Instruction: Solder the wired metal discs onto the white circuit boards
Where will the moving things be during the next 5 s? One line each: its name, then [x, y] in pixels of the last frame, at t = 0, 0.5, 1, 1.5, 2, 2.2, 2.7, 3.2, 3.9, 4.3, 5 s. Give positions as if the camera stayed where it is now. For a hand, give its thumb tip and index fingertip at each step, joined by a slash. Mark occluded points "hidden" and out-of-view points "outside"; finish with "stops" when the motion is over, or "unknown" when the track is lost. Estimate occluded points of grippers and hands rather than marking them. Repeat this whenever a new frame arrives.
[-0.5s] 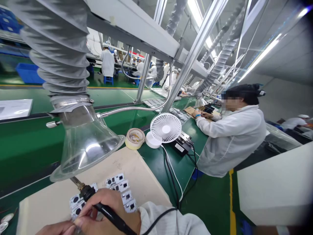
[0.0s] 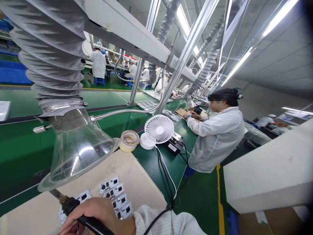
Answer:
black soldering iron: [86, 221] [103, 217] [116, 184] [111, 182] [108, 193] [107, 194] [104, 196] [103, 196] [105, 194] [104, 195] [101, 196]
metal disc with red and black wires: outside outside [47, 226] [53, 221] [53, 220] [53, 220] [52, 221] [51, 221] [51, 220] [54, 218] [54, 219]
right hand: outside outside/[69, 228] [92, 191]/[92, 186] [97, 190]/[101, 182] [89, 206]/[91, 197] [88, 206]/[88, 198] [85, 208]/[85, 200] [84, 209]/[84, 202] [86, 206]/[88, 198] [85, 206]/[85, 200] [81, 208]/[82, 202]

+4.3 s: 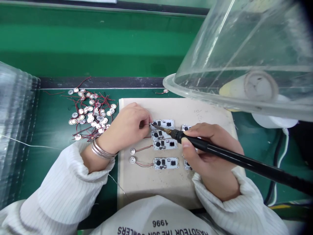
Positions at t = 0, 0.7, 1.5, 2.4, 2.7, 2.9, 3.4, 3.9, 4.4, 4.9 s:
black soldering iron: [223, 153] [217, 152] [245, 162] [304, 176] [303, 172] [310, 174] outside outside [301, 176] [280, 171]
metal disc with red and black wires: [149, 124] [148, 125] [148, 125] [122, 131] stops
metal disc with red and black wires: hidden hidden hidden hidden hidden hidden hidden hidden [105, 107] [111, 119]
white circuit board: [166, 163] [166, 163] [166, 163] [175, 171] [168, 153] [167, 150] [162, 166] stops
left hand: [145, 125]/[144, 130] [145, 125]/[145, 130] [146, 125]/[145, 130] [175, 160]/[173, 137] [174, 159]/[174, 126] [172, 156]/[174, 129] [207, 176]/[210, 141] [168, 150]/[173, 136] [109, 109]/[109, 110] [108, 123]/[112, 117]
right hand: [181, 139]/[187, 135] [178, 138]/[183, 135] [196, 142]/[206, 140] [255, 149]/[262, 153] [256, 149]/[263, 151] [260, 149]/[268, 152] [279, 155]/[286, 157] [269, 158]/[291, 164] [260, 154]/[282, 161] [240, 152]/[232, 141]

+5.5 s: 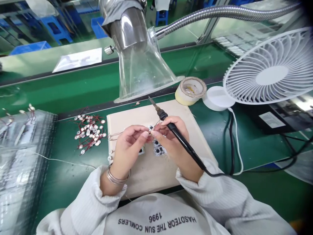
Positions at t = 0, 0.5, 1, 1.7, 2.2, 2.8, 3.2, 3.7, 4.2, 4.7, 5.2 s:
black soldering iron: [178, 135] [175, 133] [174, 133] [180, 129] [179, 130] [181, 133] [197, 125] [195, 125] [191, 133] [189, 133] [186, 134]
metal disc with red and black wires: [151, 131] [148, 128] [148, 130] [150, 132] [151, 134] [152, 133] [144, 129] stops
left hand: [148, 132]/[148, 131] [150, 133]/[146, 129] [150, 134]/[145, 131] [151, 137]/[146, 136] [151, 137]/[150, 142] [153, 135]/[151, 136] [146, 129]/[145, 132] stops
right hand: [153, 133]/[162, 126] [151, 131]/[160, 124] [151, 132]/[160, 124] [154, 131]/[166, 119] [153, 133]/[167, 120] [154, 133]/[167, 121] [171, 120]/[169, 116] [175, 121]/[178, 116] [172, 131]/[174, 128] [167, 131]/[169, 130] [165, 132]/[167, 130]

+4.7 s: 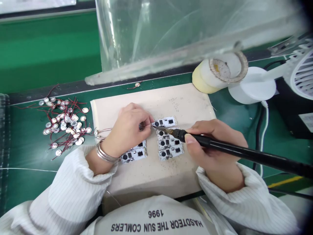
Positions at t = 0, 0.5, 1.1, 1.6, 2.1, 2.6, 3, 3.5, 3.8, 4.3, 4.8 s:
black soldering iron: [230, 149] [227, 151] [226, 154] [225, 153] [226, 153] [226, 153] [225, 153] [228, 153] [237, 153] [236, 152] [234, 149]
metal disc with red and black wires: [150, 124] [150, 124] [150, 124] [150, 124] [150, 124] [150, 124] [150, 124] [151, 124] [151, 124] [144, 132] [144, 132]
metal disc with red and black wires: hidden hidden hidden hidden hidden hidden hidden hidden hidden [76, 111] [63, 104]
left hand: [147, 125]/[148, 131] [147, 125]/[148, 130] [147, 125]/[148, 130] [147, 125]/[148, 130] [147, 125]/[147, 131] [147, 125]/[147, 131] [147, 126]/[148, 130] [147, 126]/[148, 131] [148, 126]/[149, 130] [76, 110]/[81, 110] [68, 106]/[69, 101]
right hand: [184, 135]/[190, 136] [182, 137]/[188, 137] [181, 138]/[189, 138] [182, 138]/[189, 139] [183, 138]/[191, 139] [181, 137]/[188, 137] [182, 138]/[187, 138] [186, 138]/[192, 138] [192, 136]/[200, 135] [200, 137]/[212, 138] [199, 135]/[207, 137]

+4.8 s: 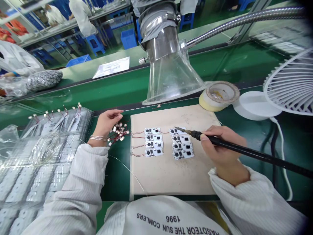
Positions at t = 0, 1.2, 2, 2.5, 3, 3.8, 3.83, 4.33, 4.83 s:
black soldering iron: [223, 143] [204, 141] [211, 139] [213, 138] [212, 138] [220, 136] [225, 135] [227, 141] [226, 148]
metal disc with red and black wires: [120, 116] [174, 138] [178, 139] [181, 137] [179, 134] [170, 135] [169, 135] [171, 136] [171, 138]
left hand: [123, 116]/[122, 114] [176, 144]/[168, 137] [179, 146]/[169, 138] [181, 139]/[180, 142] [177, 137]/[178, 141] [170, 136]/[171, 138] [169, 136]/[171, 138] [168, 139]/[170, 143] [168, 139]/[169, 143]
right hand: [199, 135]/[204, 135] [176, 141]/[185, 131] [181, 138]/[194, 129] [183, 135]/[194, 128] [183, 135]/[193, 126] [197, 126]/[196, 119] [201, 125]/[198, 118] [203, 133]/[205, 128] [202, 142]/[205, 142]

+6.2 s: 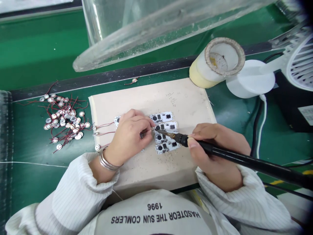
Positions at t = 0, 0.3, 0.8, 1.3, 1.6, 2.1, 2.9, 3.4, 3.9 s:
black soldering iron: [225, 154] [225, 155] [224, 155] [229, 162] [232, 158] [238, 157] [231, 160] [226, 158] [232, 164]
left hand: [148, 131]/[150, 136] [149, 131]/[150, 136] [149, 130]/[150, 135] [149, 130]/[150, 135] [150, 129]/[152, 134] [150, 128]/[152, 129] [148, 128]/[150, 133] stops
right hand: [188, 139]/[195, 143] [186, 139]/[193, 143] [186, 140]/[192, 142] [189, 143]/[196, 149] [193, 142]/[200, 145] [201, 139]/[208, 145] [191, 142]/[196, 146] [186, 141]/[192, 145] [191, 144]/[197, 149]

